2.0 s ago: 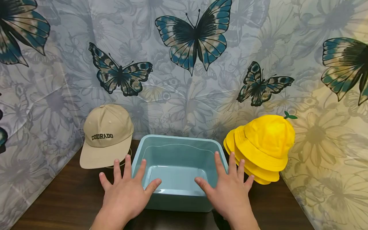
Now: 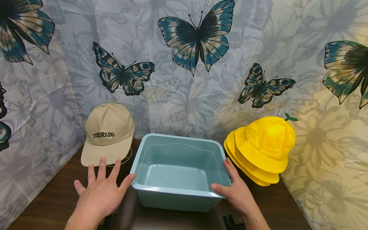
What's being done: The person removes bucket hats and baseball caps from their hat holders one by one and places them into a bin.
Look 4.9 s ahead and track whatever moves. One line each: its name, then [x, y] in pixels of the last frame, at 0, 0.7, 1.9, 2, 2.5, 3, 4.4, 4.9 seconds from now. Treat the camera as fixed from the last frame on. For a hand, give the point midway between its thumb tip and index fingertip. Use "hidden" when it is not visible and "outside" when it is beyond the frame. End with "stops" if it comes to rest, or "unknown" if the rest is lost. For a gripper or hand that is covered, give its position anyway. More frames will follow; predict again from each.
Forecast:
beige COLORADO baseball cap: [109, 134] [109, 134] [109, 134] [109, 134] [109, 133] [108, 131] [96, 112] [104, 106]
left hand: [130, 167] [112, 153] [88, 154] [89, 155] [89, 154] [84, 151] [73, 135] [76, 128]

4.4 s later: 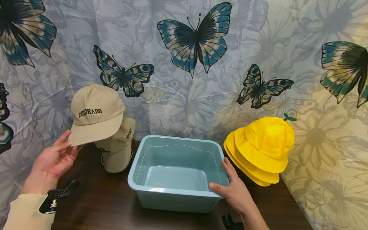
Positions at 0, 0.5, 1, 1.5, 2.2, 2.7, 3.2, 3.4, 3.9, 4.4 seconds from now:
beige COLORADO baseball cap: [97, 113] [104, 106] [117, 108] [134, 111] [154, 123] [167, 133] [175, 152] [177, 158] [184, 163] [187, 167]
left hand: [74, 136] [76, 129] [86, 125] [102, 121] [122, 123] [139, 126] [151, 135] [156, 138] [166, 141] [171, 143]

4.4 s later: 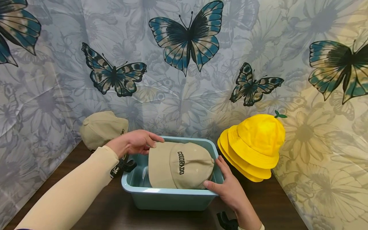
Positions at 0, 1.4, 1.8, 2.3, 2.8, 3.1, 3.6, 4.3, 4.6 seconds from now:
beige COLORADO baseball cap: [182, 166] [175, 174] stops
left hand: [165, 143] [165, 148] [161, 145] [149, 136] [107, 145] [85, 154] [85, 168] [94, 171] [97, 166]

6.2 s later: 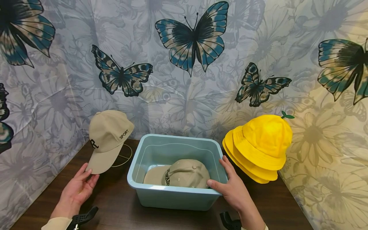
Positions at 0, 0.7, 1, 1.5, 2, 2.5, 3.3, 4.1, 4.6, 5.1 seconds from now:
beige R SPORT baseball cap: [109, 139] [103, 134] [101, 126] [100, 117] [99, 108] [106, 104] [128, 108] [166, 137] [178, 151] [184, 158]
left hand: [92, 167] [82, 160] [81, 150] [78, 141] [73, 130] [77, 122] [96, 120] [134, 136] [149, 144] [156, 147]

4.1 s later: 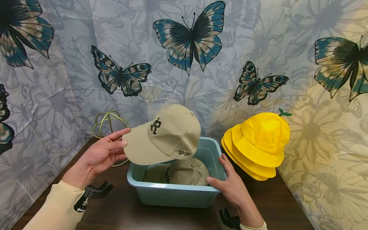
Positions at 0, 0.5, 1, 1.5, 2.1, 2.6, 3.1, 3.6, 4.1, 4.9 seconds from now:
beige R SPORT baseball cap: [164, 135] [176, 149] [183, 156] [186, 159] [183, 164] [184, 165] [181, 166] [179, 171] stops
left hand: [133, 135] [148, 142] [155, 145] [161, 148] [161, 152] [161, 152] [157, 155] [147, 150] [140, 150] [139, 156]

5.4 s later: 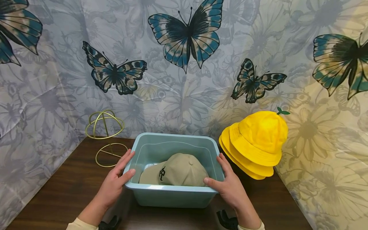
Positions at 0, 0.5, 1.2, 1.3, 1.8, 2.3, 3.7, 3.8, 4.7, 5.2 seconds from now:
yellow bucket hat with green sprout: [260, 138] [260, 138] [260, 138] [260, 138] [260, 138] [260, 138] [260, 138] [260, 138] [262, 133] [272, 122]

